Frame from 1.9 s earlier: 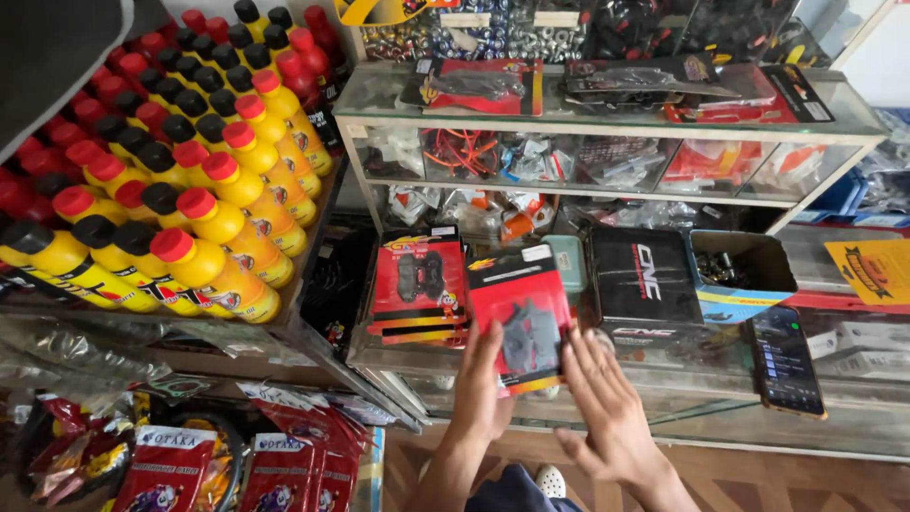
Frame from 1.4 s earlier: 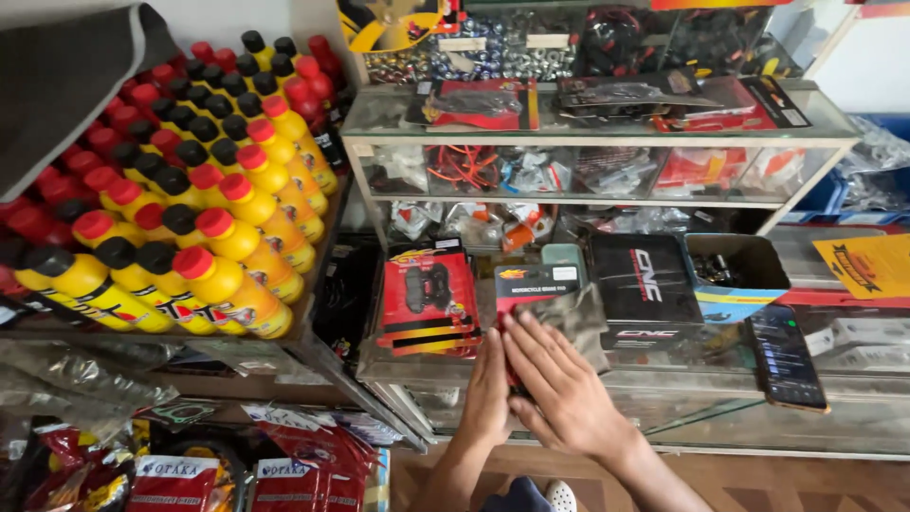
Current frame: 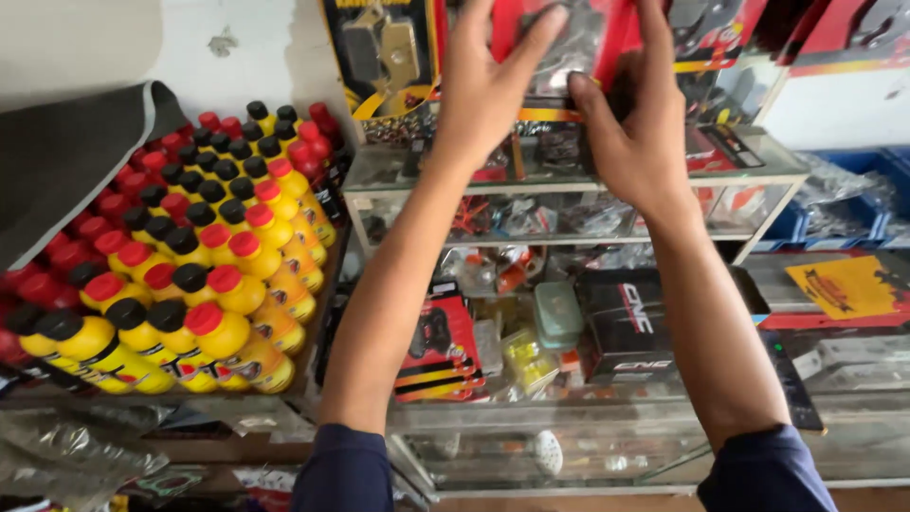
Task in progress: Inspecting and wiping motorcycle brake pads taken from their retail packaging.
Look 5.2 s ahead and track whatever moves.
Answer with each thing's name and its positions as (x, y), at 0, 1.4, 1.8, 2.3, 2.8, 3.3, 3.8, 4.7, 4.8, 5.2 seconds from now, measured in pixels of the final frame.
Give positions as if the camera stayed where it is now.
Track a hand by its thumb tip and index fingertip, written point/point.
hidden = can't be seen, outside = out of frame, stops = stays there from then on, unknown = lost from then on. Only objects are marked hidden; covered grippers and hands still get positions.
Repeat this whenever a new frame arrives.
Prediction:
red brake pad pack with black header: (562, 43) outside outside outside hidden hidden hidden hidden hidden hidden
red brake pad pack with flame logo: (438, 330) (438, 330) (438, 330) (438, 330) (423, 316) (452, 355) (472, 427) (573, 416) (559, 408) (523, 404)
small dark wiping cloth: (620, 97) hidden (586, 84) (522, 235) (483, 328) outside (579, 506) (652, 415) (631, 434) (590, 434)
left hand: (557, 25)/outside outside (524, 85)/(463, 24) (408, 330)/(385, 334) (407, 333)/(383, 320) (415, 377)/(415, 332) (443, 448)/(452, 403) (594, 452)/(569, 420) (582, 443)/(562, 419) (543, 437)/(522, 404)
right hand: (586, 91)/outside (570, 26)/outside (574, 105)/(596, 90) (460, 329)/(473, 322) (457, 334)/(469, 324) (543, 494)/(538, 509) unknown

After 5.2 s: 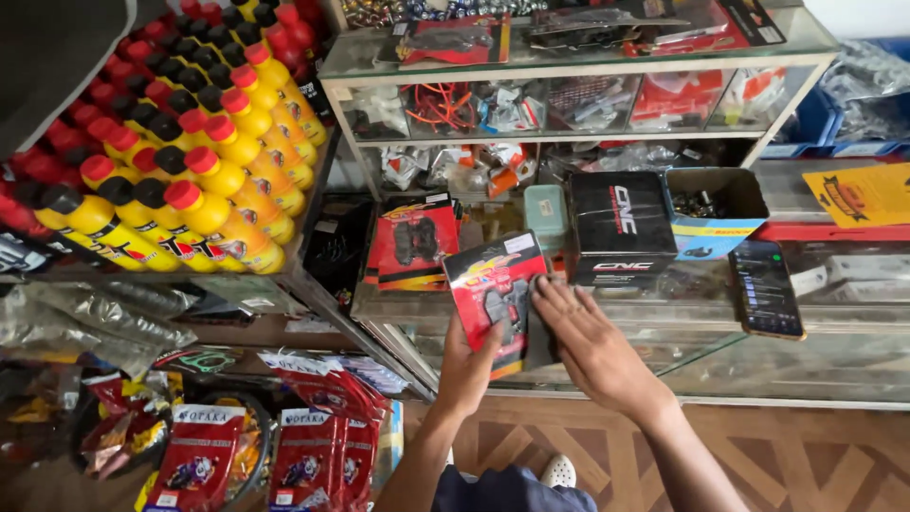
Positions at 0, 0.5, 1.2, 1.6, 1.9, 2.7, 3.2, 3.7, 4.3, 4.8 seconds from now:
red brake pad pack with flame logo: (500, 306) (468, 316) (457, 316) (462, 320) (442, 313) (480, 293) (493, 301) (473, 302) (488, 344) (487, 322)
small dark wiping cloth: (540, 324) (514, 351) (536, 369) (520, 287) (481, 280) (450, 323) (549, 343) (528, 341) (501, 307) (485, 342)
left hand: (505, 330)/(491, 301) (478, 342)/(479, 318) (467, 338)/(464, 306) (478, 346)/(480, 314) (473, 342)/(470, 304) (451, 335)/(463, 312) (489, 326)/(497, 292) (471, 327)/(478, 302) (487, 353)/(493, 317) (475, 344)/(488, 318)
right hand: (561, 347)/(534, 295) (494, 374)/(518, 302) (519, 363)/(527, 352) (507, 281)/(519, 272) (469, 320)/(474, 278) (464, 351)/(455, 322) (536, 350)/(543, 336) (530, 348)/(529, 337) (500, 340)/(489, 315) (498, 375)/(488, 355)

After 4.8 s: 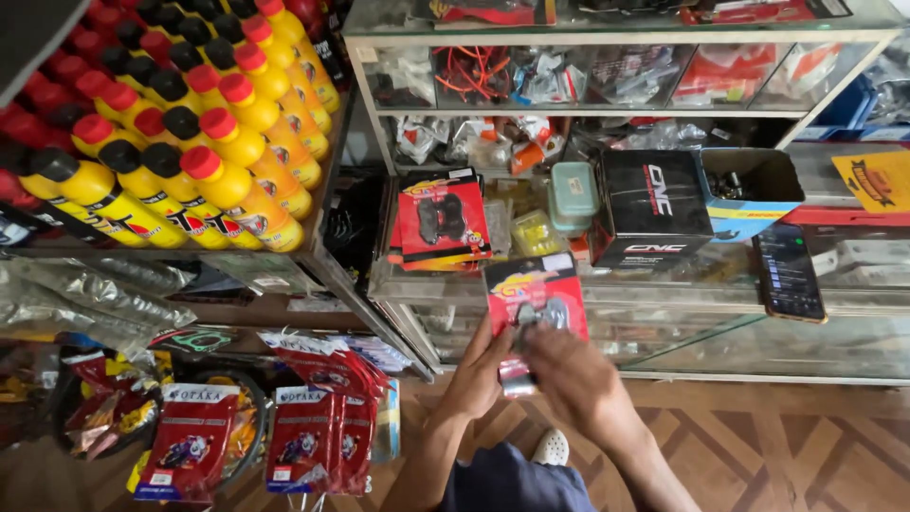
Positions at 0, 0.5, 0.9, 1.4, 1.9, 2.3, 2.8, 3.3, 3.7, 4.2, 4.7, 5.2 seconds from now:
red brake pad pack with flame logo: (537, 316) (541, 319) (557, 313) (520, 304) (531, 331) (541, 304) (533, 307) (583, 285) (574, 263) (524, 118) outside outside
small dark wiping cloth: (529, 336) (607, 319) (571, 328) (516, 342) (566, 259) (507, 285) (533, 321) (644, 345) (599, 262) (596, 217) outside outside
left hand: (508, 335)/(519, 307) (512, 325)/(512, 286) (586, 345)/(555, 275) (482, 318)/(520, 304) (513, 334)/(549, 325) (501, 332)/(522, 302) (502, 318)/(556, 300) (553, 308)/(519, 252) (541, 279)/(546, 275) (481, 137)/(490, 135) outside outside
right hand: (542, 370)/(534, 350) (621, 329)/(616, 302) (574, 365)/(578, 321) (515, 422)/(523, 336) (526, 344)/(554, 273) (501, 397)/(508, 307) (515, 402)/(530, 322) (602, 343)/(608, 309) (599, 292)/(604, 260) (588, 199)/(614, 155) outside outside

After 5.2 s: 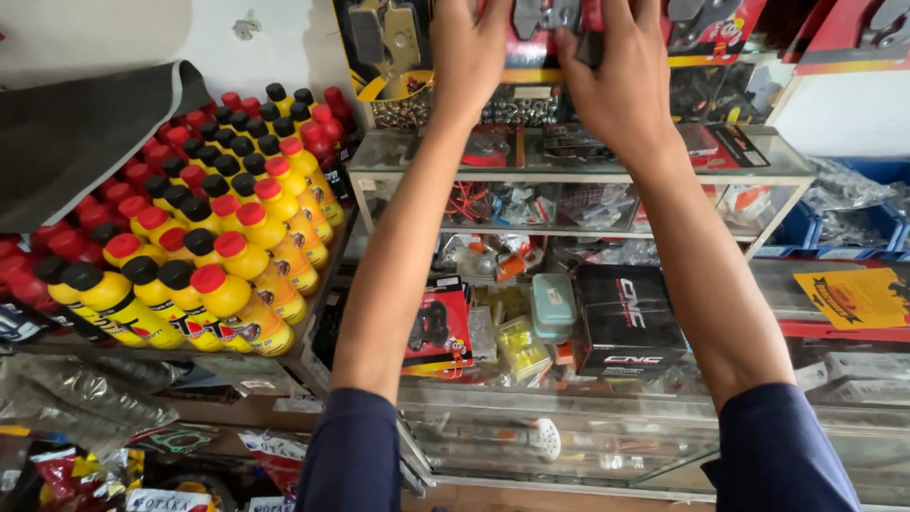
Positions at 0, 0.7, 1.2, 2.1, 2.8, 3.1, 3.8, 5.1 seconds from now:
red brake pad pack with flame logo: (438, 326) (438, 326) (438, 326) (419, 319) (491, 335) (497, 332) (506, 342) (499, 308)
small dark wiping cloth: (589, 50) (557, 73) (501, 284) (489, 323) (496, 320) (524, 312) (496, 341) hidden
left hand: outside (493, 50)/(490, 17) (412, 296)/(386, 275) (398, 330)/(383, 323) (467, 331)/(450, 320) (472, 346)/(476, 319) (490, 358)/(496, 330) (458, 291)/(475, 299)
right hand: (566, 37)/outside (565, 73)/(572, 7) (485, 293)/(479, 280) (461, 337)/(477, 303) (505, 351)/(499, 312) (524, 364)/(525, 320) (482, 365)/(500, 303) (437, 373)/(461, 302)

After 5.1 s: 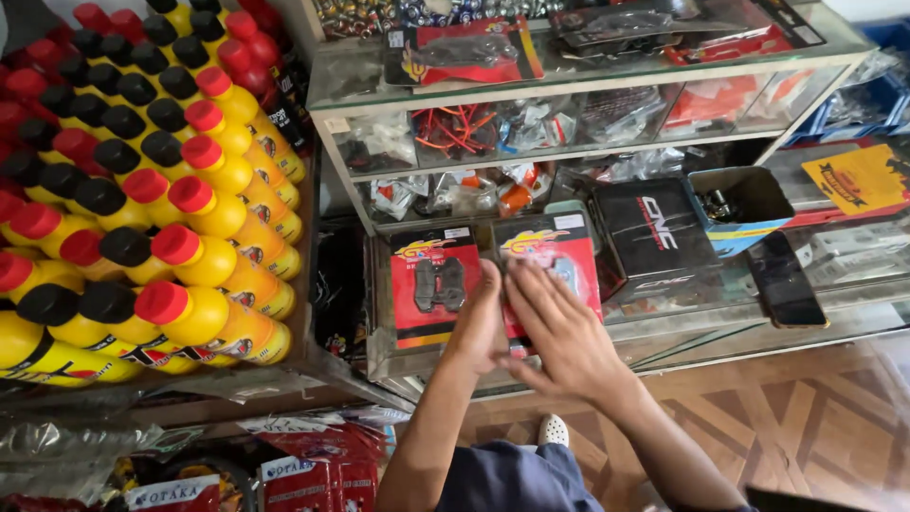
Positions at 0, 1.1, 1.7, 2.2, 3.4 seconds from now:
red brake pad pack with flame logo: (547, 273) (499, 280) (504, 295) (538, 307) (515, 322)
small dark wiping cloth: hidden (495, 305) (519, 275) hidden (512, 334)
left hand: (498, 263)/(502, 258) (470, 266)/(475, 250) (471, 282)/(475, 266) (514, 291)/(501, 260) (477, 321)/(508, 298)
right hand: (495, 368)/(508, 279) (491, 380)/(500, 306) (500, 362)/(512, 296) (576, 336)/(581, 321) (509, 442)/(518, 337)

